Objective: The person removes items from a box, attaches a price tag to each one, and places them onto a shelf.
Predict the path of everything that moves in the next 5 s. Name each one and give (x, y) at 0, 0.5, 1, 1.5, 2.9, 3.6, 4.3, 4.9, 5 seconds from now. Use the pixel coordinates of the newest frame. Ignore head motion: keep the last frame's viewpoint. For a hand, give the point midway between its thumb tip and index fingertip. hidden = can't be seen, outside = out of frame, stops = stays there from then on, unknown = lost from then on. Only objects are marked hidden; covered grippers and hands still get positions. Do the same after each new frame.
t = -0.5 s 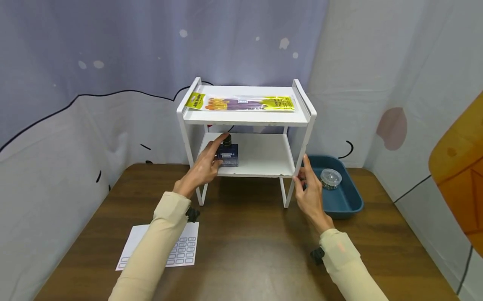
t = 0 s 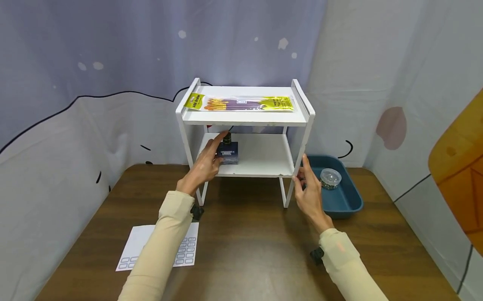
left hand: (222, 145) (223, 144) (227, 159) (222, 188) (263, 216) (322, 194) (328, 178) (332, 184) (332, 184)
right hand: (295, 166) (295, 166) (295, 166) (294, 170) (346, 192) (349, 197) stops

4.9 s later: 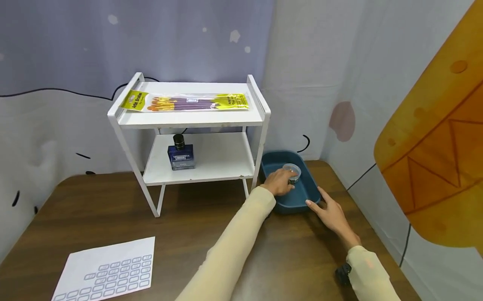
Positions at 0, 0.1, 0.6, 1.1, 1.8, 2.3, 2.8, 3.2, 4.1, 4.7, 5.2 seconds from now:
round clear plastic container of pins: (291, 173) (291, 173) (290, 174) (290, 175) (291, 176) (292, 177) (293, 182) stops

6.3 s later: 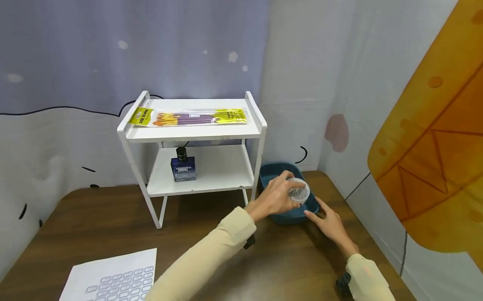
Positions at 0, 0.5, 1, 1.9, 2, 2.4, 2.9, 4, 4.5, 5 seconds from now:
round clear plastic container of pins: (297, 191) (271, 224) (228, 247) (207, 259) stops
left hand: (300, 196) (273, 229) (231, 251) (209, 264) (209, 264) (208, 262) (185, 253) (94, 272) (86, 285) (87, 290)
right hand: (308, 202) (308, 202) (308, 203) (308, 203) (308, 203) (307, 203) (312, 200) (131, 300) outside outside

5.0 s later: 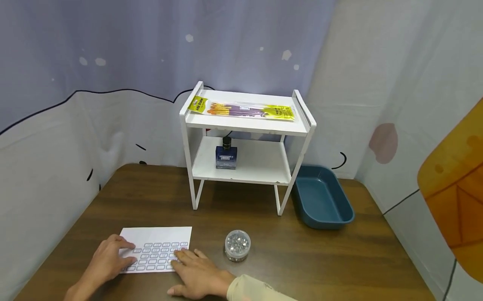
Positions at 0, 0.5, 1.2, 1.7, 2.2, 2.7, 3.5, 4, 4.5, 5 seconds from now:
white sheet of price labels: (152, 249) (152, 249) (153, 249) (157, 245) (154, 245) (152, 246) (154, 236) (167, 233) (182, 239) (190, 230)
small blue-bordered price tag: (137, 250) (137, 250) (137, 250) (139, 245) (140, 240) (139, 245) (144, 234) (162, 228) (183, 233) (194, 226)
left hand: (134, 251) (134, 250) (129, 248) (137, 236) (114, 231) (119, 237) (133, 235) (150, 226) (172, 227) (184, 221)

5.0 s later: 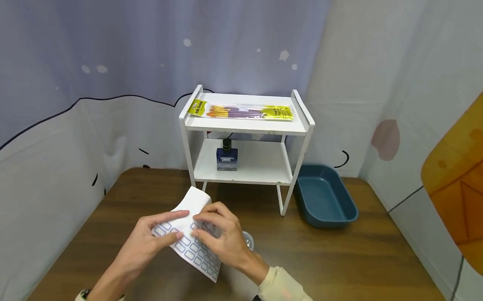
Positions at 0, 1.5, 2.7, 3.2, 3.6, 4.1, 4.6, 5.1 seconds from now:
white sheet of price labels: (191, 232) (191, 231) (192, 224) (195, 219) (196, 221) (194, 222) (195, 226) (197, 235)
small blue-bordered price tag: (194, 227) (198, 226) (200, 221) (202, 220) (201, 221) (199, 221) (200, 224) (200, 229)

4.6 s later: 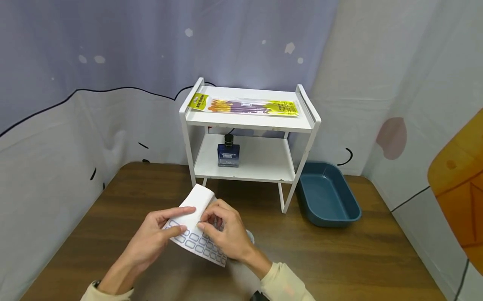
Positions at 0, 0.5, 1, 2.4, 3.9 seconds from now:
white sheet of price labels: (195, 225) (197, 234) (191, 232) (159, 246) (159, 246)
small blue-bordered price tag: (200, 222) (200, 227) (202, 224) (255, 226) (268, 230)
left hand: (191, 218) (189, 219) (178, 219) unknown
right hand: (198, 222) (200, 226) (204, 226) (251, 225) (263, 230)

